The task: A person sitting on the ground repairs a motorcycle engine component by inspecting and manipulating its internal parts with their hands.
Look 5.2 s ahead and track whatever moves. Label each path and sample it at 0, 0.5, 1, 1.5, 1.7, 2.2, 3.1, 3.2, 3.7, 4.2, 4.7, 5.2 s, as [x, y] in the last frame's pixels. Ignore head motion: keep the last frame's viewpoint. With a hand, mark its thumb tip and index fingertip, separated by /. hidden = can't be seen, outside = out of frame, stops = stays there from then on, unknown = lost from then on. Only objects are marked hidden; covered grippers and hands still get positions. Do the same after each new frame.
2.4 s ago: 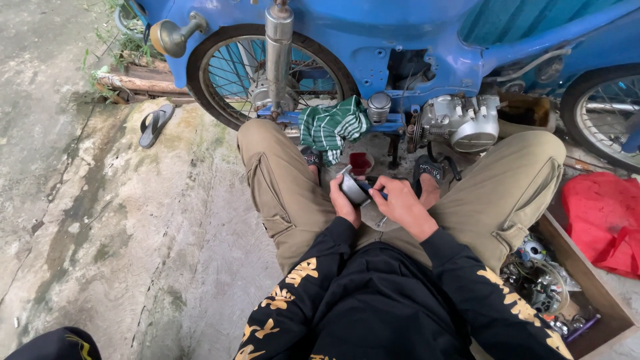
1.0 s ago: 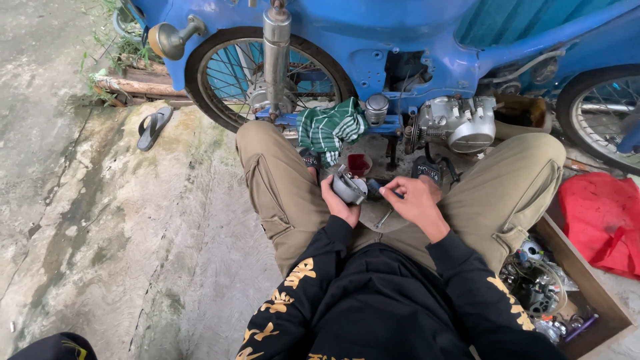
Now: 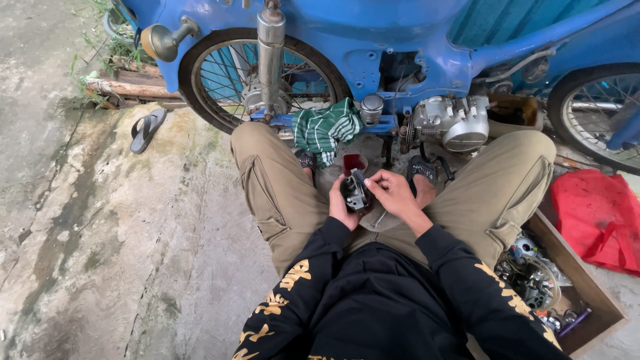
left hand: [343, 172]/[356, 177] [349, 170]/[363, 178] [358, 172]/[363, 177] [356, 175]/[359, 176] [355, 173]/[361, 175] [355, 173]/[358, 176] [356, 172]/[356, 174] [358, 173]/[357, 174] [347, 171]/[350, 172] stops
right hand: [369, 182]/[368, 182] [380, 182]/[379, 180] [380, 186]/[380, 184] [380, 188]/[380, 187] [381, 186]/[381, 185] [375, 186]/[374, 185] [378, 187]/[378, 186] [378, 187]/[377, 186] [379, 188]/[377, 186] [377, 187]/[374, 184] [374, 191]/[372, 189] [375, 191]/[373, 190]

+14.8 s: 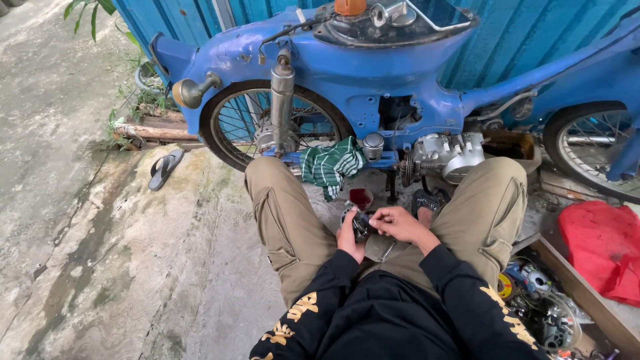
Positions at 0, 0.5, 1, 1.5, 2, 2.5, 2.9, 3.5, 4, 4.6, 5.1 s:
left hand: [355, 205]/[353, 215] [359, 207]/[355, 216] [358, 208]/[356, 214] [357, 207]/[356, 214] [356, 208]/[356, 213] [356, 206]/[357, 212] [355, 204]/[355, 211] [355, 204]/[354, 211] [353, 205]/[353, 212] [345, 202]/[358, 209] [337, 206]/[356, 208]

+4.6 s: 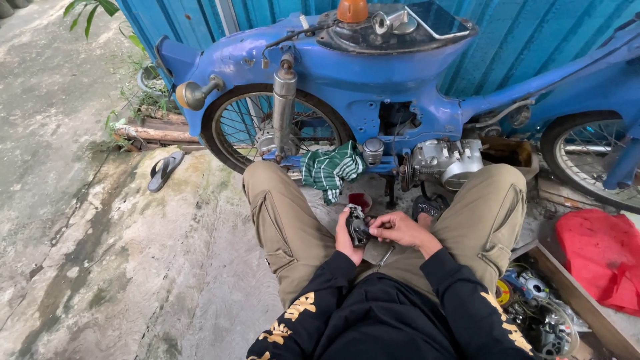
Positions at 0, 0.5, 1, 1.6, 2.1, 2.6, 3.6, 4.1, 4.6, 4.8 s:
small dark-handled brush: [371, 228] [372, 230] [371, 235] [371, 238] [372, 221] [376, 220] [379, 215] [380, 217] [378, 214] [380, 209]
right hand: [372, 233]/[371, 231] [374, 233]/[373, 233] [373, 239]/[371, 237] [372, 242]/[372, 238] [374, 225]/[372, 221] [377, 224]/[379, 221] [378, 218]/[379, 215] [376, 220]/[378, 215] [379, 217]/[381, 211] [381, 211]/[382, 206]

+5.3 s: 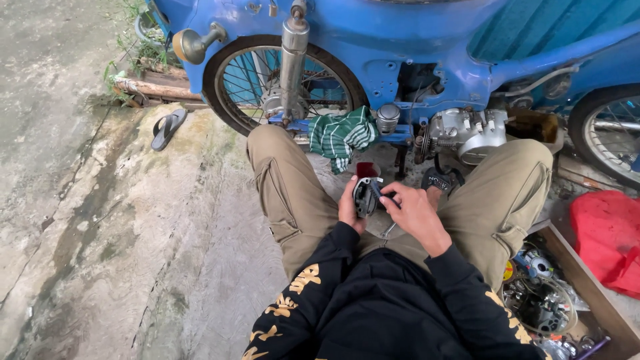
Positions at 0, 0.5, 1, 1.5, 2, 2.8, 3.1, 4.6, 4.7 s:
small dark-handled brush: [382, 196] [372, 201] [372, 205] [368, 202] [364, 197] [368, 203] [367, 198] [368, 203] [369, 210]
left hand: [354, 174]/[362, 180] [356, 179]/[358, 182] [354, 180]/[356, 184] [341, 176]/[348, 181] [341, 176]/[348, 181] [348, 178]/[351, 182] stops
right hand: [386, 199]/[383, 195] [370, 204]/[369, 202] [373, 211]/[372, 212] [370, 209]/[369, 208] [367, 201]/[364, 202] [371, 209]/[369, 211] [367, 202]/[364, 201] [370, 211]/[366, 209] [376, 218]/[370, 215]

